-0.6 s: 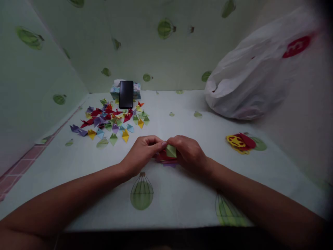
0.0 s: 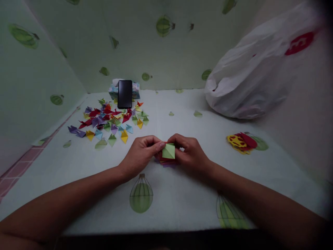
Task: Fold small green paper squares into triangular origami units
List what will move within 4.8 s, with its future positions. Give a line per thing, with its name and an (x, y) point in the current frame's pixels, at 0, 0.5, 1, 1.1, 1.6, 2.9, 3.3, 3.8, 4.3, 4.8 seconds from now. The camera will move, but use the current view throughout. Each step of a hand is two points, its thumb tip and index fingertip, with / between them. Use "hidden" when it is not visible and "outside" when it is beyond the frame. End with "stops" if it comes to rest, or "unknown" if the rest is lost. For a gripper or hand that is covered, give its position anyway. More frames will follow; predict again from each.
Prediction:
small green origami paper: (169, 151) (167, 149) (170, 146) (169, 144) (166, 136) (165, 142) stops
left hand: (166, 143)/(164, 151) (164, 141)/(163, 147) (165, 142)/(163, 146) (164, 140)/(162, 144) (162, 139)/(159, 139) (165, 145)/(161, 143) (165, 145)/(162, 144) (164, 146)/(163, 146) stops
right hand: (172, 147)/(169, 148) (171, 146)/(170, 151) (172, 140)/(172, 147) (172, 138)/(173, 146) (171, 139)/(171, 141) (172, 141)/(171, 145) (173, 141)/(171, 145) (174, 142)/(171, 145) (174, 143)/(172, 146) (175, 143)/(172, 148)

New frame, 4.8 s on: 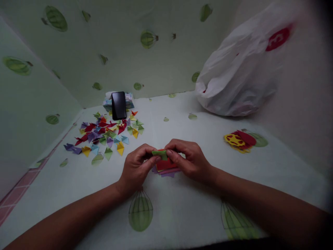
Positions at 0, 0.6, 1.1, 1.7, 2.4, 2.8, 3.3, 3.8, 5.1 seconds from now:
small green origami paper: (160, 153) (162, 152) (165, 146) (159, 155) (161, 154) (161, 154) (163, 152) (162, 152) (160, 154)
left hand: (160, 156)/(159, 158) (163, 156)/(158, 161) (157, 149)/(158, 158) (162, 158)/(156, 165) (164, 157)/(160, 164) (165, 157)/(159, 165) (161, 152)/(160, 161) (160, 151)/(159, 159) (159, 152)/(156, 159)
right hand: (168, 152)/(166, 158) (165, 150)/(168, 156) (167, 142)/(172, 148) (160, 154)/(166, 160) (163, 152)/(169, 158) (161, 152)/(169, 159) (162, 147)/(170, 155) (162, 147)/(170, 155) (162, 152)/(167, 159)

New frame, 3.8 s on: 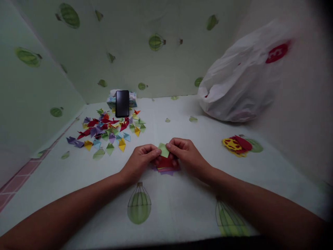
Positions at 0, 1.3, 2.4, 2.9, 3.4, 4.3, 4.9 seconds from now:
left hand: (161, 149)/(160, 156) (161, 149)/(157, 156) (160, 150)/(155, 145) (159, 151)/(157, 148) (162, 152)/(161, 145) (162, 152)/(161, 146) (160, 149)/(159, 149)
right hand: (164, 145)/(171, 153) (163, 150)/(167, 156) (164, 149)/(165, 145) (165, 150)/(166, 146) (165, 145)/(167, 146) (165, 146)/(168, 148) (161, 150)/(164, 150)

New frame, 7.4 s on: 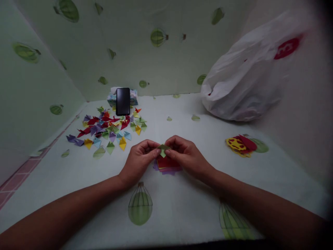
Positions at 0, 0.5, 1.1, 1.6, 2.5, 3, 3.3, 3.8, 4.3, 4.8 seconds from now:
small green origami paper: (163, 151) (165, 145) (164, 145) (164, 145) (163, 148) (163, 147) (163, 148) (164, 149) (169, 163) (166, 154)
left hand: (162, 150)/(161, 149) (164, 151)/(162, 144) (164, 150)/(161, 148) (162, 149)/(161, 148) (163, 149)/(162, 149) (163, 149)/(163, 148) (163, 150)/(165, 151) (163, 150)/(165, 154) (167, 158)/(165, 167) (167, 151)/(158, 162)
right hand: (165, 150)/(166, 148) (167, 150)/(167, 147) (165, 148)/(167, 149) (165, 148)/(167, 150) (165, 150)/(167, 153) (167, 149)/(169, 154) (167, 150)/(170, 156) (167, 149)/(171, 156) (165, 150)/(176, 160) (165, 150)/(176, 160)

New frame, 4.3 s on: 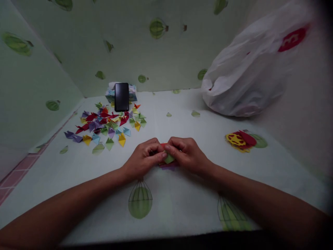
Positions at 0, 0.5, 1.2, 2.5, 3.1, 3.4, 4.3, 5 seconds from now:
small green origami paper: (169, 158) (166, 150) (169, 159) (163, 146) (163, 144) stops
left hand: (167, 154)/(165, 162) (166, 147)/(158, 157) (168, 153)/(166, 160) (163, 146)/(157, 155) (162, 144)/(159, 149) (160, 145)/(155, 139) (158, 142)/(160, 140) (161, 143)/(161, 141)
right hand: (165, 146)/(175, 156) (165, 146)/(175, 155) (162, 146)/(171, 154) (165, 145)/(176, 156) (165, 144)/(172, 151) (164, 144)/(166, 147) (167, 143)/(168, 143) (167, 140)/(171, 143)

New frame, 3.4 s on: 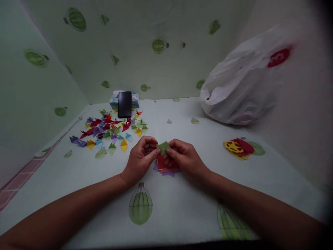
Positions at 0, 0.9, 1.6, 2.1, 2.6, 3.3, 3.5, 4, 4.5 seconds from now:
left hand: (161, 150)/(156, 145) (159, 148)/(160, 146) (162, 149)/(162, 146) (163, 152)/(162, 147) (162, 151)/(160, 147) (163, 152)/(160, 149) (163, 151)/(164, 150) (160, 146)/(158, 150) (161, 147)/(159, 151)

